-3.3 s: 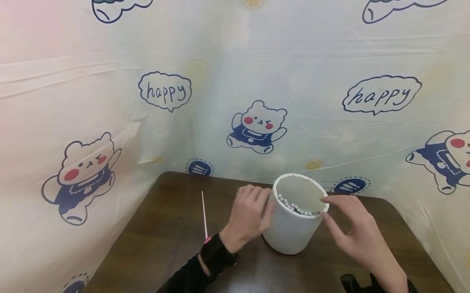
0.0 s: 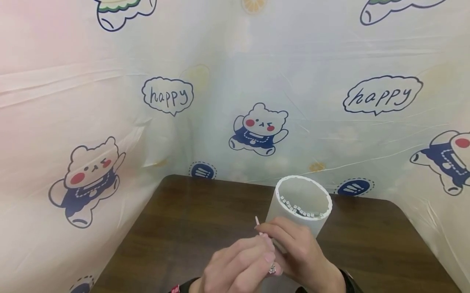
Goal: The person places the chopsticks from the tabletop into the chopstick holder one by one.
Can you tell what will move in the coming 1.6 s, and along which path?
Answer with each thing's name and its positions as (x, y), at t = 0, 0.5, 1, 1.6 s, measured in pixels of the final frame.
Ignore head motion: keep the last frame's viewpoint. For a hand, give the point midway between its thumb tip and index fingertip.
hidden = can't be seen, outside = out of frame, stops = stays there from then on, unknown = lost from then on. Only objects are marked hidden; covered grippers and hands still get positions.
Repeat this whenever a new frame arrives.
right hand: (257, 238) (291, 190) (298, 186) (293, 195)

